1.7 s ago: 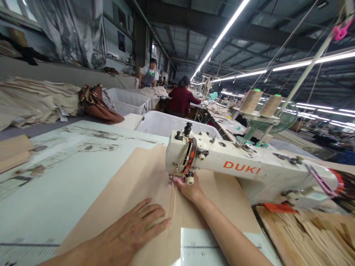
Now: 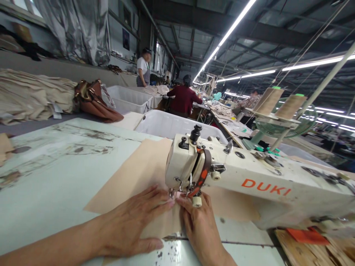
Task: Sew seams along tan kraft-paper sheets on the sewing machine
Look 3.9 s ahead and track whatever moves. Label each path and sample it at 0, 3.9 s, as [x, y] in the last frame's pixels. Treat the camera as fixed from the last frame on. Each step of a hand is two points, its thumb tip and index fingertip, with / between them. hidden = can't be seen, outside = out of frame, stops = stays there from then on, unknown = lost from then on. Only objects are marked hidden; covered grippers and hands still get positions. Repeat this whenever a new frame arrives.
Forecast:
tan sheet with zipper: [158, 181] [219, 227]
left hand: [156, 244]/[174, 203] [170, 219]/[178, 218]

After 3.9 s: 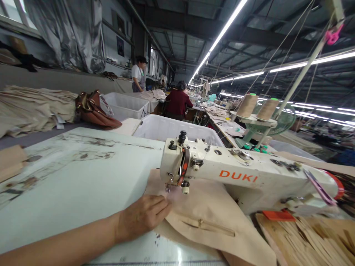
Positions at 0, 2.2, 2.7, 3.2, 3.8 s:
tan sheet with zipper: [205, 211] [200, 200] [202, 204] [211, 208] [204, 201]
left hand: [165, 207]/[172, 207] [160, 196]/[164, 198] [160, 200]/[163, 200] [148, 231]/[163, 206] [149, 232]/[163, 205]

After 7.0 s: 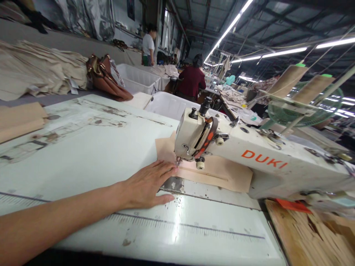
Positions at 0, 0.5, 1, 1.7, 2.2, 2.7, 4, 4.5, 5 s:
tan sheet with zipper: [209, 169] [209, 168] [209, 167] [210, 168] [211, 167] [201, 239] [204, 241] [203, 243] [204, 235]
left hand: [172, 198]/[178, 171] [168, 199]/[181, 174] [167, 196]/[180, 171] [168, 198]/[181, 170] [171, 194]/[183, 172] outside outside/[177, 261] outside outside

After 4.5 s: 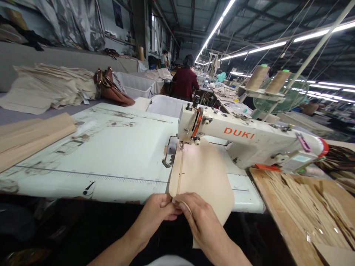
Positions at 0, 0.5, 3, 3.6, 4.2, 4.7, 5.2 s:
tan sheet with zipper: [202, 183] [202, 180] [202, 164] [202, 162] [201, 165] [202, 175] [201, 176]
left hand: [184, 201]/[186, 203] [182, 202]/[186, 204] [176, 174]/[185, 158] [176, 164]/[186, 153] [173, 169]/[185, 163] [172, 176]/[183, 171] [173, 175]/[184, 171]
right hand: [181, 207]/[172, 202] [188, 208]/[176, 201] unknown

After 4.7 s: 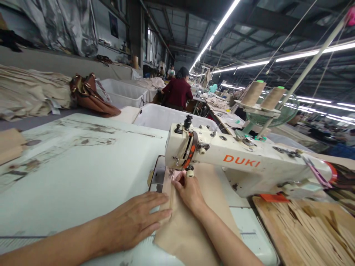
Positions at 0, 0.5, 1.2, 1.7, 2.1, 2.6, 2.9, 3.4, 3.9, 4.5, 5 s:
tan sheet with zipper: [197, 218] [196, 218] [200, 206] [196, 196] [196, 189] [196, 181] [197, 179] [196, 179] [196, 196] [198, 218] [198, 203]
left hand: [155, 223]/[171, 215] [156, 224]/[172, 214] [153, 228]/[170, 216] [157, 212]/[171, 198] [159, 202]/[172, 189] [161, 197]/[174, 183] [162, 194]/[173, 180] [166, 195]/[176, 180] [162, 193]/[171, 183] [161, 202]/[171, 182] [157, 201]/[169, 181]
right hand: [177, 181]/[176, 182] [176, 181]/[178, 181] [180, 198]/[174, 186] [182, 187]/[175, 174] [181, 191]/[171, 182] [182, 192]/[172, 180] [183, 190]/[173, 178] [185, 191]/[173, 177] [182, 178]/[185, 174] [177, 193]/[176, 177] [176, 192]/[172, 176]

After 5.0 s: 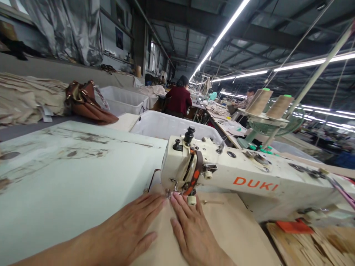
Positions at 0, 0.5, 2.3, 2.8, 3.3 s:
tan sheet with zipper: [202, 236] [202, 236] outside outside outside
purple thread snips: [341, 192] [341, 192] [342, 197] outside outside
left hand: [150, 232]/[166, 205] [151, 229]/[167, 201] [110, 254]/[129, 254] unknown
right hand: [174, 220]/[170, 198] [174, 216]/[171, 195] [333, 205]/[342, 187] outside/[344, 249] outside

